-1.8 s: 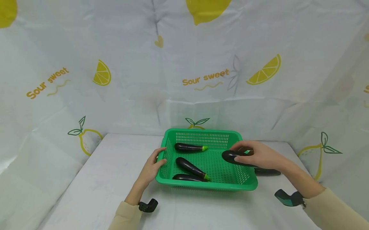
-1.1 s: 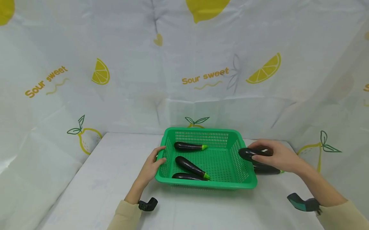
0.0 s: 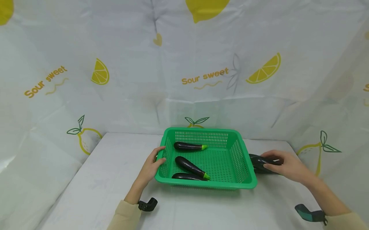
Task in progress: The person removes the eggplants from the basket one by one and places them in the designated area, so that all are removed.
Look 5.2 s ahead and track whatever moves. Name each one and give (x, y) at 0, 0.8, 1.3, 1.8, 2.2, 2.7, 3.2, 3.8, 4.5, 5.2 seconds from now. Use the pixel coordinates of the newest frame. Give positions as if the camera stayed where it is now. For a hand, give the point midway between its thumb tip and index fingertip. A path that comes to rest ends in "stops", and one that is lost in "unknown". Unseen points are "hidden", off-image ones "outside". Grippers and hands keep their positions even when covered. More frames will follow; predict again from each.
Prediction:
dark purple eggplant: (268, 162) (267, 172) (267, 176) (267, 178) stops
right hand: (267, 162) (263, 174) (261, 180) (262, 182) (263, 180) (264, 172) (264, 164) (256, 159) (252, 158) (249, 160)

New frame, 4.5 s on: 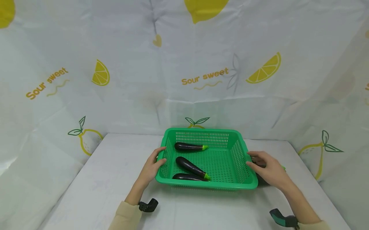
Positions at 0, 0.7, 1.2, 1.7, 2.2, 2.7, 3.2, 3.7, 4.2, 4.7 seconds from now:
left hand: (170, 153) (170, 153) (170, 153) (172, 152) (189, 157) (196, 162) (199, 165) (199, 165) (198, 166) (197, 170)

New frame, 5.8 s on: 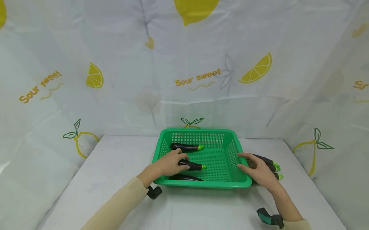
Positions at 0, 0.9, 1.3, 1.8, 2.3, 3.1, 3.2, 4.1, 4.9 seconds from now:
dark purple eggplant: (187, 165) (180, 157) (172, 153) (159, 150) (148, 145) (137, 146) (136, 148) (135, 155) (136, 156)
left hand: (193, 165) (184, 158) (175, 155) (163, 151) (151, 145) (140, 146) (139, 148) (137, 155) (138, 155)

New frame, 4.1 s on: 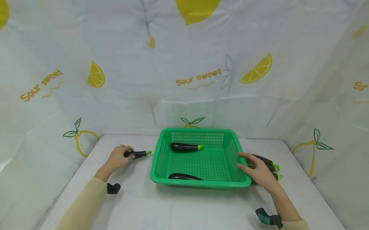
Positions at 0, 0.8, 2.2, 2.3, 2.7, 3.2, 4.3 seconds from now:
left hand: (137, 155) (138, 155) (147, 143) (149, 142) (159, 143) (172, 148) (192, 159)

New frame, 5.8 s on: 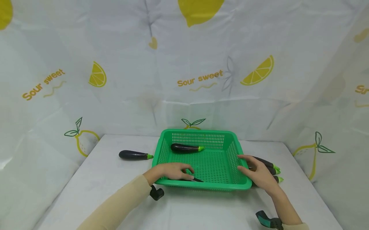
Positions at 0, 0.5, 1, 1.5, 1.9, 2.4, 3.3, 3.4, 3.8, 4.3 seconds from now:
dark purple eggplant: (186, 178) (186, 179) (186, 177) (181, 171) (183, 166) (182, 162) (164, 153) (161, 153) (153, 149) (143, 149)
left hand: (199, 178) (198, 179) (196, 177) (192, 170) (191, 165) (188, 161) (171, 154) (168, 153) (158, 151) (149, 150)

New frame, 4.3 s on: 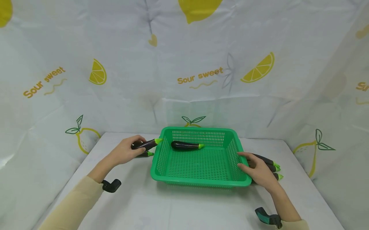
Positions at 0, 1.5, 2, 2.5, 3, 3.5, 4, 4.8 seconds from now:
dark purple eggplant: (144, 146) (136, 158) stops
left hand: (149, 147) (142, 160) (142, 161) (142, 161) (142, 160) (142, 157) (146, 151) (161, 144)

